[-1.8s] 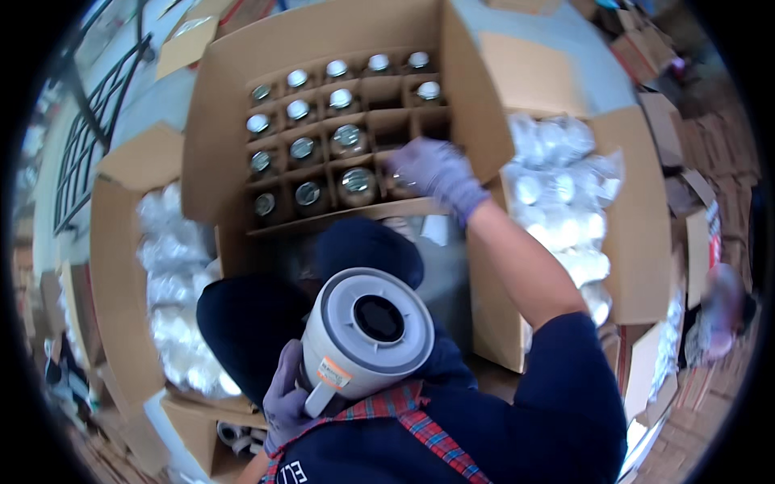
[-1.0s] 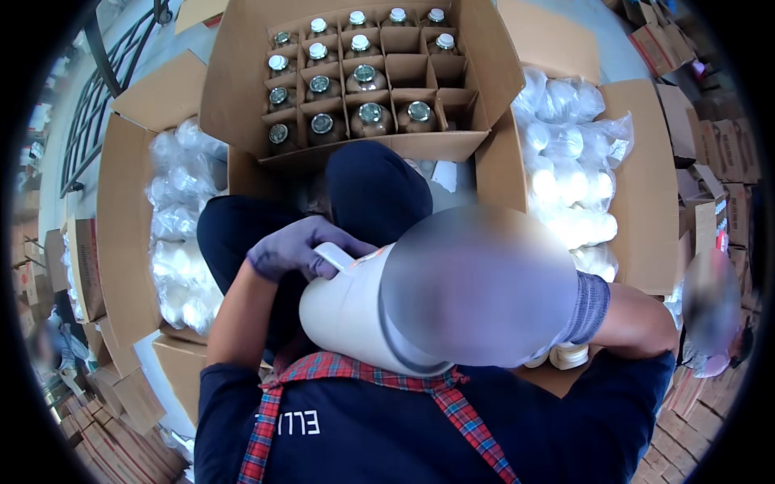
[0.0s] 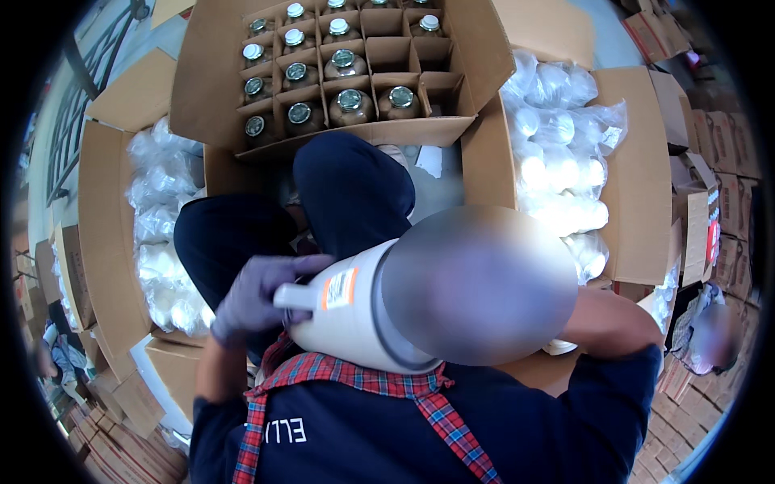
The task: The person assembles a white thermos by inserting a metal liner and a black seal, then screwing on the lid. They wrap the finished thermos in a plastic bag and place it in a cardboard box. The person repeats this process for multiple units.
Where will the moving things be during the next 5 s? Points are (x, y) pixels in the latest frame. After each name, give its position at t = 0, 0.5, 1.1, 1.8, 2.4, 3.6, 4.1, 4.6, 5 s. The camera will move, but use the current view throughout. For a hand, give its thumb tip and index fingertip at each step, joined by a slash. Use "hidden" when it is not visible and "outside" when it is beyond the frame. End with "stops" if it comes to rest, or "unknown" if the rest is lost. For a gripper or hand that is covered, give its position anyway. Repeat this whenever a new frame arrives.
white thermos with handle: (357, 305) (336, 273) (301, 220) (322, 211) (321, 227) (321, 227) (356, 220) (160, 287) (164, 167)
clear plastic bag: hidden hidden (107, 213) (166, 182) (101, 138) (230, 138) (287, 219) (112, 301) (147, 169)
left hand: (315, 319)/(308, 302) (280, 307)/(272, 293) (299, 277)/(280, 252) (181, 181)/(163, 169) (79, 92)/(93, 52) (224, 173)/(217, 154) (280, 347)/(276, 323) (205, 338)/(203, 320) (181, 193)/(175, 188)
right hand: (439, 321)/(408, 295) (548, 103)/(591, 87) (445, 103)/(447, 86) (405, 80)/(391, 71) (188, 59)/(185, 36) (359, 107)/(353, 92) (426, 289)/(418, 274) (446, 283)/(432, 267) (415, 254)/(402, 237)

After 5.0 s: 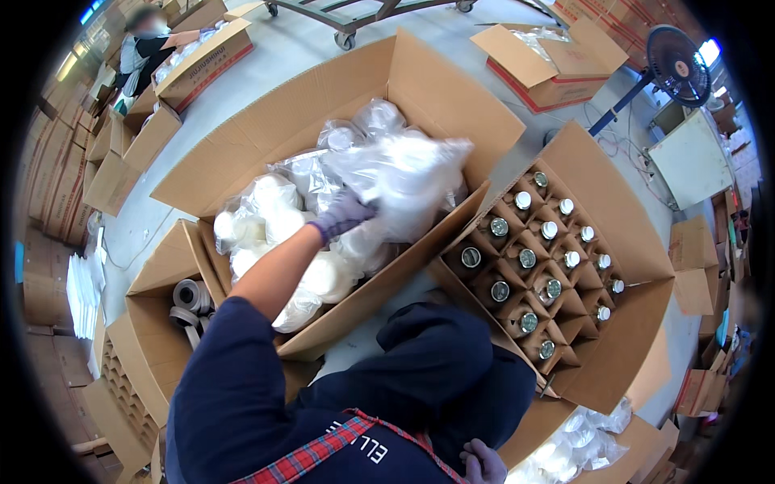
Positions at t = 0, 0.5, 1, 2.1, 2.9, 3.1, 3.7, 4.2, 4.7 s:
white thermos with handle: (406, 190) (409, 212) (403, 207) stops
white thermos with handle: (376, 180) (376, 180) (373, 175) (587, 410) (525, 450) (491, 462) (442, 482) outside outside
shiny silver thermos liner: (547, 231) (547, 231) (547, 231) (571, 262) (573, 339) (501, 365) hidden hidden hidden
clear plastic bag: (403, 179) (403, 206) stops
white thermos cup lid: (373, 171) (373, 171) (373, 169) hidden hidden hidden outside hidden hidden
left hand: (378, 212)/(375, 194) (372, 241)/(373, 238) (347, 183)/(344, 178) (509, 410)/(507, 392) (560, 354)/(580, 296) (460, 424)/(477, 349) (403, 439)/(420, 403) outside outside
right hand: (469, 456)/(473, 442) (486, 447)/(481, 440) (485, 443)/(477, 438) (582, 264)/(593, 258) (615, 358)/(648, 318) (517, 400)/(522, 361) outside/(464, 482) unknown

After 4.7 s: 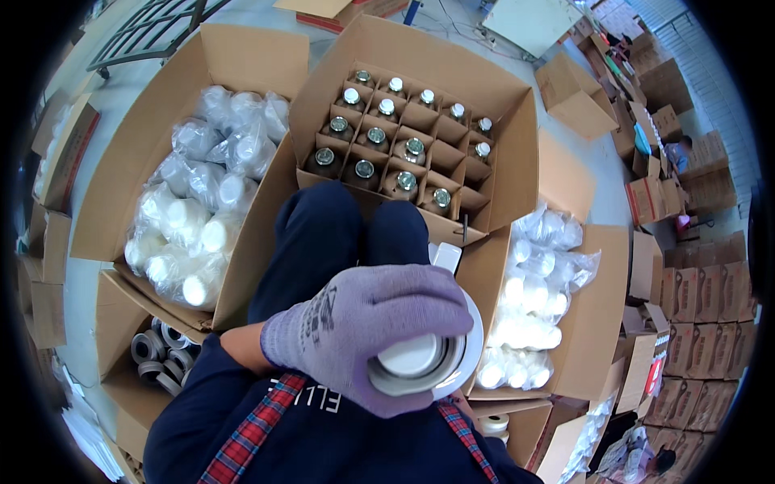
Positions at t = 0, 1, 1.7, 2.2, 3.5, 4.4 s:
white thermos with handle: (434, 336) (436, 311) (419, 255) (433, 263) (389, 260) (389, 260)
grey threaded base cap with black center: hidden hidden (168, 383) (191, 387) (461, 97) (483, 104)
white thermos cup lid: hidden (349, 277) (373, 324) (379, 327) hidden hidden
left hand: (430, 391)/(465, 323) (352, 276)/(360, 246) (179, 333)/(177, 325) (201, 393)/(190, 386) (408, 163)/(400, 104) (433, 157)/(436, 91)

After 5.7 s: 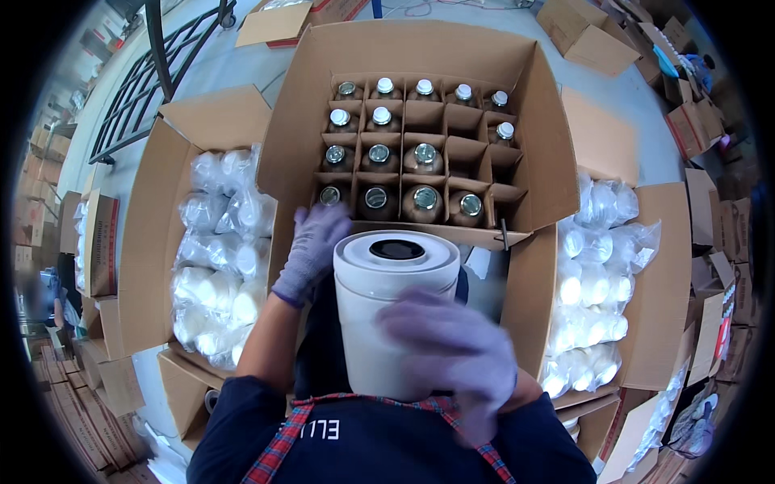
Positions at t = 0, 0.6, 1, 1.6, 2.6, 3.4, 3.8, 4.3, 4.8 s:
white thermos with handle: (390, 327) (394, 335) (401, 331) (394, 343) (406, 409) (402, 363) (403, 407) (410, 416) (406, 393)
dark metal T-handle wrench: (504, 234) (504, 234) (504, 234) (504, 234) (504, 234) (518, 254) (435, 446) (450, 442) (494, 390)
grey threaded base cap with black center: (396, 257) (389, 269) (399, 269) (394, 279) (438, 431) (413, 371) (436, 426) (446, 441) (474, 403)
left hand: (340, 220)/(352, 197) (347, 241)/(369, 213) (343, 234)/(361, 198) (372, 300)/(397, 281) (406, 347)/(399, 351) (376, 318)/(382, 325) (432, 360)/(429, 364) (391, 368)/(381, 365) (401, 433)/(358, 423)
right hand: (438, 339)/(431, 256) (422, 347)/(432, 265) (484, 275)/(476, 201) (438, 297)/(418, 267) (447, 447)/(463, 425) (523, 277)/(518, 262) (472, 473)/(450, 474) (466, 456)/(458, 446) (492, 380)/(492, 388)

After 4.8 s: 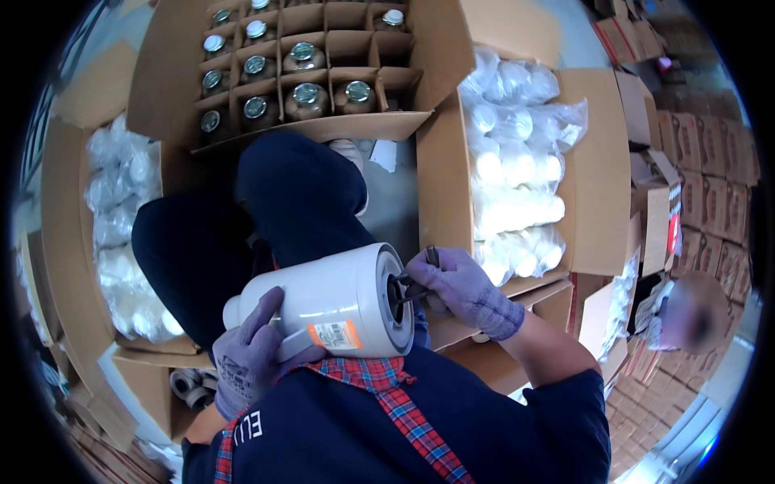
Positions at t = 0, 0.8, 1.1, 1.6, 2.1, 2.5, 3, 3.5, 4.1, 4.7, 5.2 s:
white thermos with handle: (327, 305) (261, 207) (276, 191) (272, 226) (270, 237) (270, 237) (270, 237) (270, 237) (266, 259) (77, 196) (94, 179)
clear plastic bag: hidden (102, 247) (102, 247) (122, 219) hidden outside (193, 32) (120, 179) (210, 284) (65, 203) (90, 182)
dark metal T-handle wrench: (418, 281) hidden hidden hidden hidden hidden (414, 117) stops
grey threaded base cap with black center: (392, 298) (219, 149) (202, 179) hidden hidden hidden hidden hidden hidden hidden hidden
white thermos cup lid: hidden (275, 322) (428, 184) (263, 134) (252, 152) (252, 152) (252, 152) (252, 152) (306, 135) (77, 172) (102, 168)
left hand: (322, 351)/(272, 349) (233, 310)/(244, 284) (282, 265)/(236, 243) (134, 217)/(106, 206) (64, 146)/(82, 89) (182, 81)/(153, 42) (221, 79)/(188, 27) (188, 238)/(173, 209) (264, 269)/(258, 237) (105, 216)/(106, 214) (121, 208)/(117, 203)
right hand: (410, 267)/(414, 279) (411, 112)/(423, 101) (424, 84)/(417, 58) (317, 118)/(312, 84) (131, 128)/(137, 78) outside (257, 48)/(254, 33) (336, 148)/(333, 149) (403, 298)/(386, 291) (355, 240)/(343, 224) (384, 212)/(376, 204)

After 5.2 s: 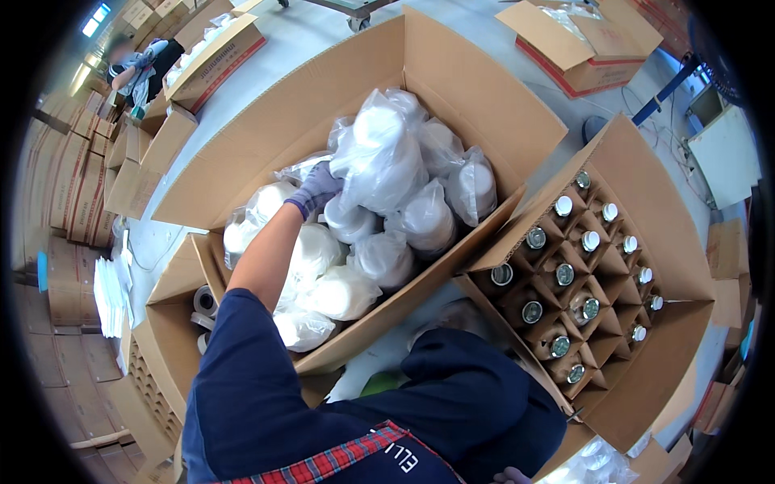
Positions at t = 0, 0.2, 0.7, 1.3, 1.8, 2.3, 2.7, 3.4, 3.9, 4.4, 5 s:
white thermos with handle: (380, 155) (402, 169) (389, 178) stops
white thermos with handle: (318, 179) (318, 179) (321, 176) (334, 230) outside (548, 456) (527, 478) outside (444, 477) outside outside
shiny silver thermos liner: (637, 333) (637, 333) (637, 333) (637, 333) (637, 333) (624, 330) (672, 340) hidden hidden hidden hidden
clear plastic bag: (378, 157) (401, 169) (389, 178) stops
white thermos cup lid: (378, 126) (419, 148) (390, 167) hidden hidden hidden hidden hidden hidden hidden hidden
white thermos cup lid: hidden hidden (318, 168) (298, 202) hidden hidden hidden hidden outside outside outside
left hand: (352, 182)/(353, 169) (370, 192)/(367, 181) (322, 207)/(323, 193) (293, 258)/(300, 214) (488, 437)/(516, 413) (542, 413)/(548, 396) (621, 343)/(628, 328) outside/(484, 477) outside/(465, 473) outside outside
right hand: (507, 480)/(508, 468) (516, 470)/(513, 465) (516, 467)/(510, 461) (530, 462)/(535, 443) (498, 472)/(513, 458) (618, 331)/(630, 322) (644, 426)/(659, 425) (530, 480)/(542, 442) outside outside/(490, 482) outside/(489, 472)

